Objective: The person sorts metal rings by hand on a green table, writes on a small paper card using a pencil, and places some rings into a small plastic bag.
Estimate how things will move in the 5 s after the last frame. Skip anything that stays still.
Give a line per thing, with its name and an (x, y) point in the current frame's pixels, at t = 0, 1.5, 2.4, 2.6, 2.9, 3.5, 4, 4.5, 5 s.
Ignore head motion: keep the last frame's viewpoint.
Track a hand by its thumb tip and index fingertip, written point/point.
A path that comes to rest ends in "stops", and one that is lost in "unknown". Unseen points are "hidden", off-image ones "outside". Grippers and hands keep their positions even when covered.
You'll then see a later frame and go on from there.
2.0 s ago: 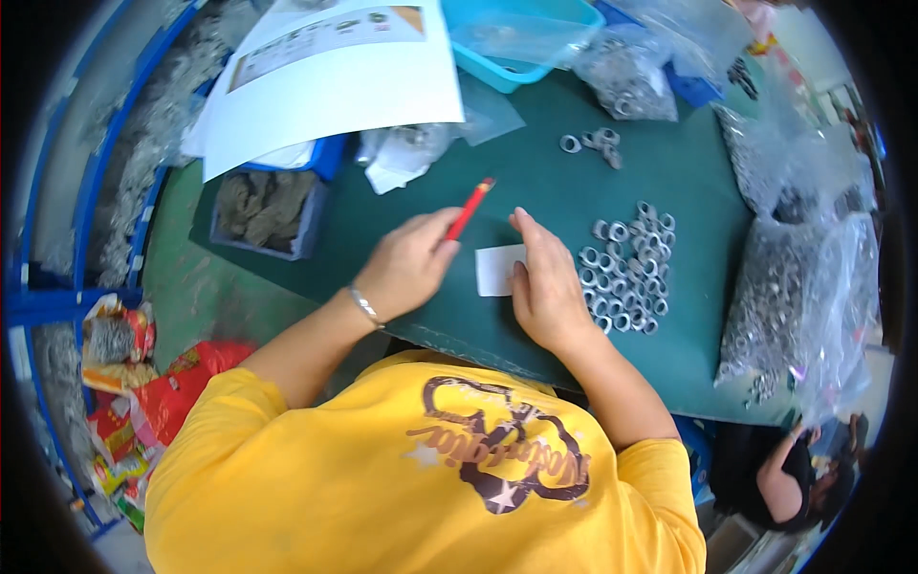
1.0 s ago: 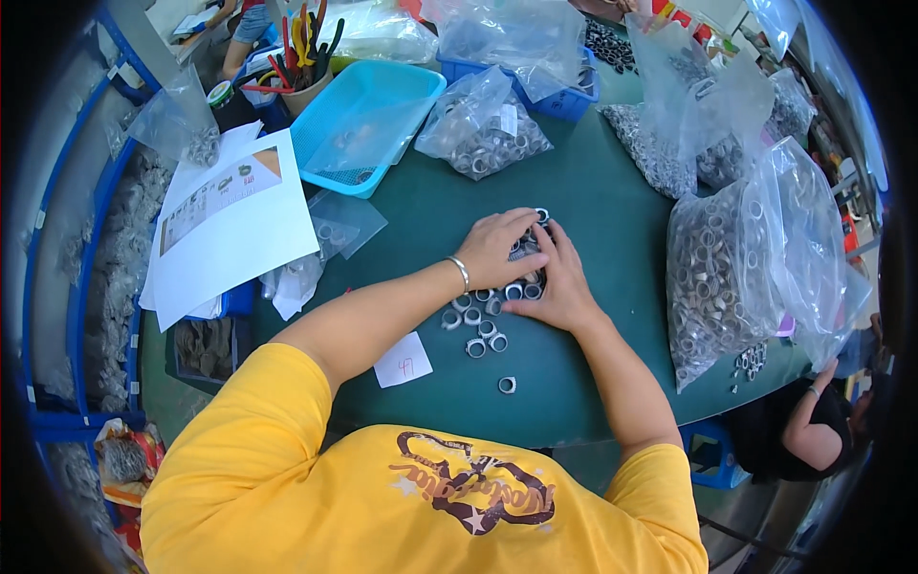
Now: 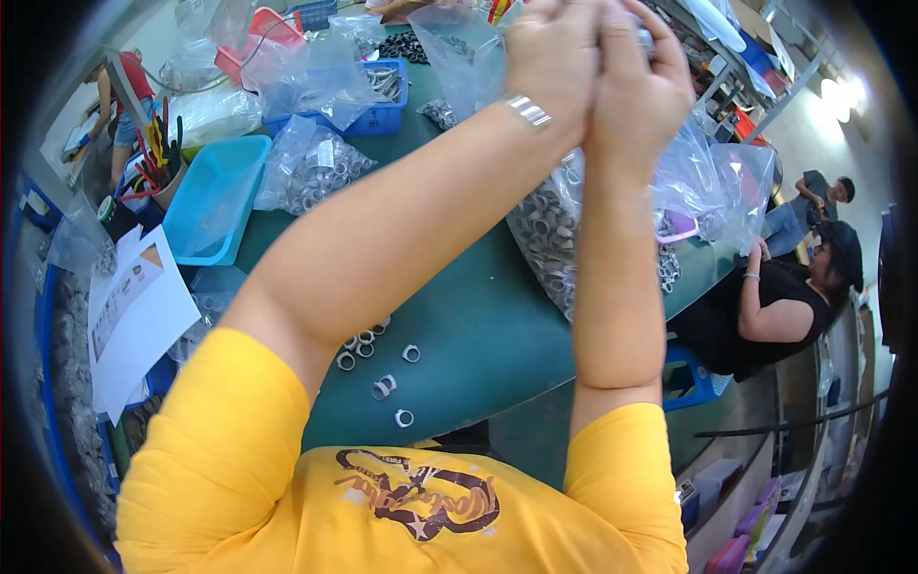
large bunch of metal rings: (631, 40) (372, 292) (390, 261) (395, 252) (573, 107) hidden hidden hidden hidden
small clear plastic bag: (189, 346) (189, 346) (189, 346) (189, 346) (189, 346) hidden hidden (189, 351) (206, 337)
left hand: (578, 4)/(588, 11) (388, 278)/(374, 248) (424, 234)/(428, 214) (352, 223)/(363, 212) (312, 262)/(313, 246) (372, 309)/(369, 288) (347, 296)/(332, 254) (207, 382)/(189, 367) (192, 355)/(186, 346)
right hand: (594, 9)/(598, 4) (364, 316)/(367, 265) (436, 234)/(433, 218) (417, 223)/(404, 219) (599, 87)/(578, 76) (591, 139)/(585, 129) (476, 183)/(469, 195) (334, 292)/(307, 279) (218, 318)/(226, 317)

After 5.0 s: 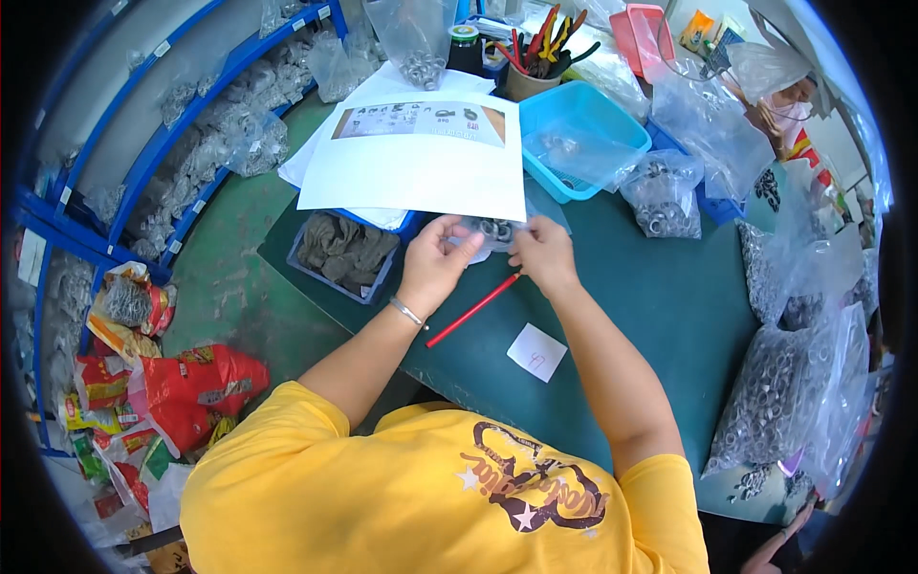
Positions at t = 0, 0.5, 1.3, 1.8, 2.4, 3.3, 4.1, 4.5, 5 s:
small clear plastic bag: (491, 232) (620, 329) (625, 339) (630, 320) (638, 310) (745, 297) (733, 294) stops
small bunch of metal rings: (495, 230) (603, 339) (621, 357) (630, 332) (631, 320) (625, 309) (624, 328) (621, 338) (620, 338)
left hand: (471, 236)/(465, 219) (517, 283)/(521, 278) (596, 330)/(597, 313) (602, 312)/(602, 306) (624, 288)/(618, 290) (533, 343)/(533, 336) (531, 347)/(532, 341) unknown
right hand: (516, 230)/(516, 234) (670, 306)/(658, 310) (639, 381)/(644, 376) (654, 326)/(654, 328) (658, 317)/(665, 305) (720, 327)/(732, 315) (624, 362)/(624, 346) (651, 383)/(648, 369) (659, 395)/(660, 373)

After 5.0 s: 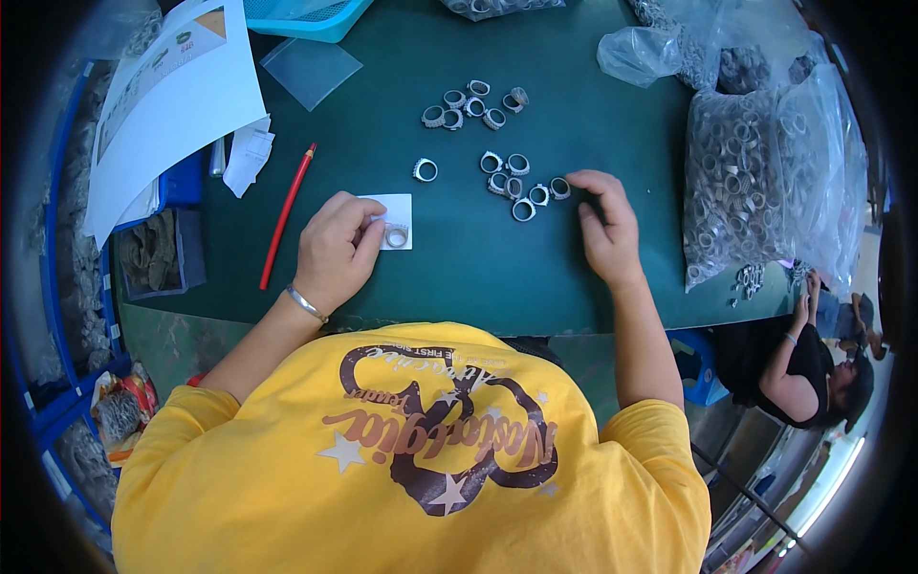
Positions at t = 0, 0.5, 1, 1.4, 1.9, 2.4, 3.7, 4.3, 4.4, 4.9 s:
small bunch of metal rings: (499, 155) (499, 155) (499, 157) (498, 157) (497, 152) (492, 148) (485, 131) (493, 163) (493, 168) (500, 171)
left hand: (379, 222)/(378, 215) (379, 222)/(379, 216) (379, 222)/(379, 216) (378, 222)/(379, 216) (381, 221)/(380, 214) (373, 215)/(377, 206) (374, 213)/(377, 209) (377, 214)/(379, 210) (377, 215)/(379, 210) (292, 205)/(281, 199)
right hand: (587, 207)/(575, 180) (586, 213)/(580, 187) (538, 227)/(539, 195) (560, 216)/(561, 194) (526, 217)/(530, 192) (500, 191)/(505, 170) (453, 165)/(456, 128) (462, 153)/(468, 130) (475, 148)/(480, 136) (481, 177)/(470, 155)

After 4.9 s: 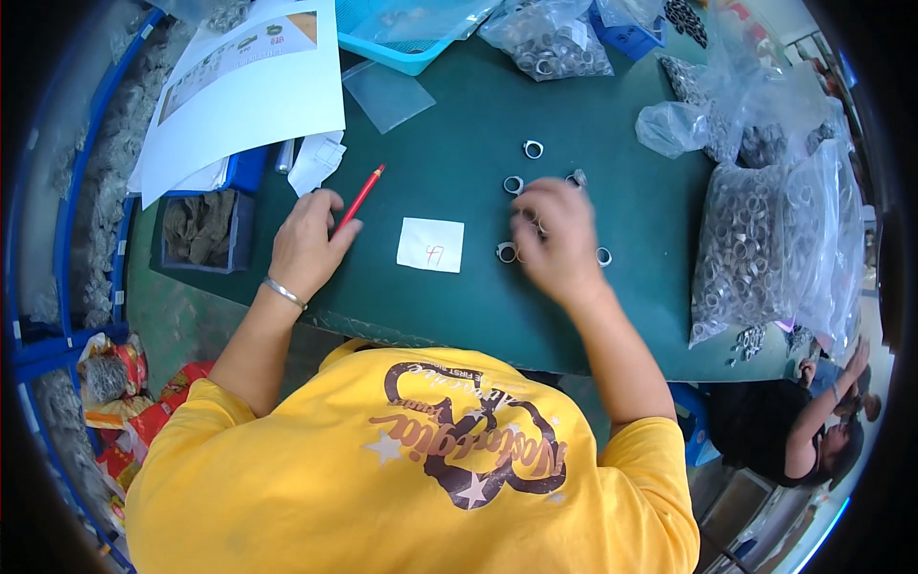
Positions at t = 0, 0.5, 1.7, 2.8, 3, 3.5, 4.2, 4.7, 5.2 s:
red pencil: (349, 214) (527, 266) (492, 250) (402, 271) (332, 218) (321, 166) (434, 203) (434, 203) (399, 224)
small white paper card: (430, 244) (430, 244) (435, 222) stops
small bunch of metal rings: (539, 220) (553, 222) (553, 222) (553, 222) (553, 222) (545, 223) (530, 213) (533, 211) (502, 203)
left hand: (346, 218)/(336, 210) (397, 284)/(397, 257) (413, 302)/(417, 259) (416, 265)/(415, 238) (373, 201)/(382, 193) (326, 186)/(330, 155) (552, 161)/(535, 139) (504, 194)/(510, 168) (391, 234)/(381, 224)
right hand: (524, 222)/(519, 202) (480, 223)/(475, 211) (449, 226)/(468, 238) (426, 248)/(411, 207) (495, 240)/(476, 178) (542, 287)/(586, 212) (499, 246)/(526, 176) (536, 219)/(559, 214) (492, 221)/(492, 183)

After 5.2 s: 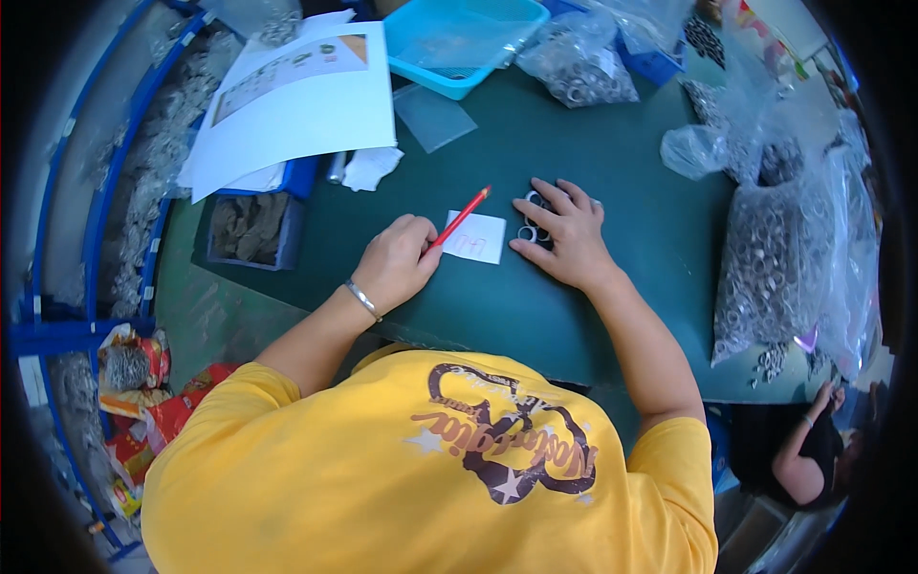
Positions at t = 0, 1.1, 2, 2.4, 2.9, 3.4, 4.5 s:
red pencil: (446, 232) (322, 185) (340, 195) stops
small white paper card: (473, 237) (473, 237) (473, 237) (473, 237) (473, 237) (473, 237) (537, 258)
small bunch of metal rings: (538, 222) (587, 218) (609, 252) (603, 238) (594, 221) (557, 227) hidden
left hand: (433, 246)/(424, 237) (321, 222)/(320, 186) (586, 296)/(617, 222) (596, 271)/(608, 253) (591, 200)/(594, 194) (550, 167)/(551, 155) (528, 251)/(522, 245)
right hand: (528, 239)/(529, 203) (584, 212)/(594, 190) unknown

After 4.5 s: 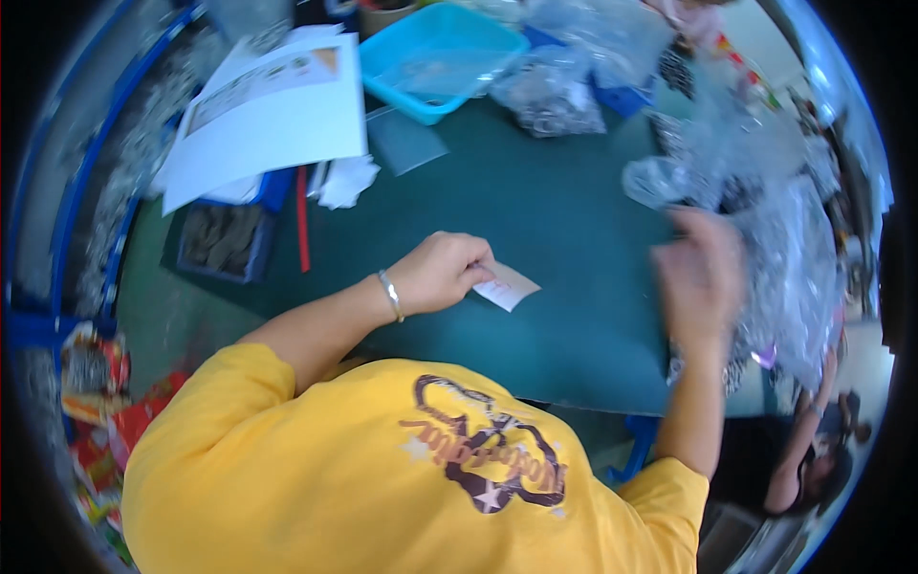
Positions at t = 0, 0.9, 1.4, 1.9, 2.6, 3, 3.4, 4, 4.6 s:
small white paper card: (503, 284) (787, 280) (775, 307) stops
medium clear bag of rings: (551, 95) (551, 95) (551, 95) (562, 87) (576, 197) (571, 223) stops
large clear bag of rings: (775, 280) (775, 280) (775, 280) (775, 280) (775, 280) (775, 280) (775, 280) (739, 290) (745, 292)
left hand: (494, 276)/(489, 271) (490, 271)/(485, 269) (500, 223)/(502, 183) (592, 115)/(583, 100) (650, 159)/(642, 141) (696, 236)/(707, 230) (722, 289)/(742, 198) (764, 200)/(763, 156) (752, 211)/(746, 161)
right hand: (684, 267)/(701, 233) (781, 323)/(783, 323) (715, 362)/(724, 350) (610, 369)/(621, 359) (611, 370)/(621, 362) (612, 376)/(618, 365) (602, 369)/(613, 359) (624, 452)/(630, 447) (700, 464)/(707, 455)

